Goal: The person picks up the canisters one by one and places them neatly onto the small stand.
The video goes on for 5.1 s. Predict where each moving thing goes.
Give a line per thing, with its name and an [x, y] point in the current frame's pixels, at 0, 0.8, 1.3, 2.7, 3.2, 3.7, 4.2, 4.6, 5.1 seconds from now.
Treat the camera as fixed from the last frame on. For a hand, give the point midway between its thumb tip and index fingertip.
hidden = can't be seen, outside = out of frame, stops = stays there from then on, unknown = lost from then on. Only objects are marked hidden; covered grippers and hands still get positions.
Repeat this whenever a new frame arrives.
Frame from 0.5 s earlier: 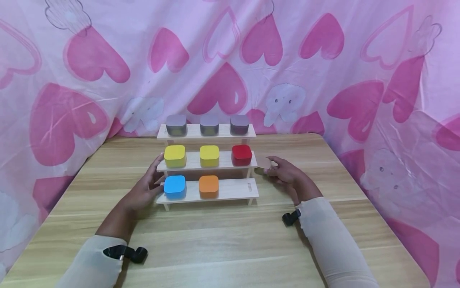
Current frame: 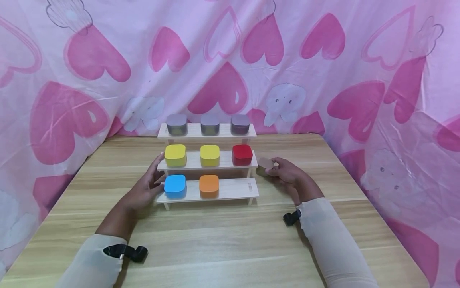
beige square canister: [264, 166] [274, 159] [275, 152] [249, 176] [246, 185] stops
right hand: [268, 168] [276, 161] [278, 156] [254, 176] [250, 187] [248, 186] stops

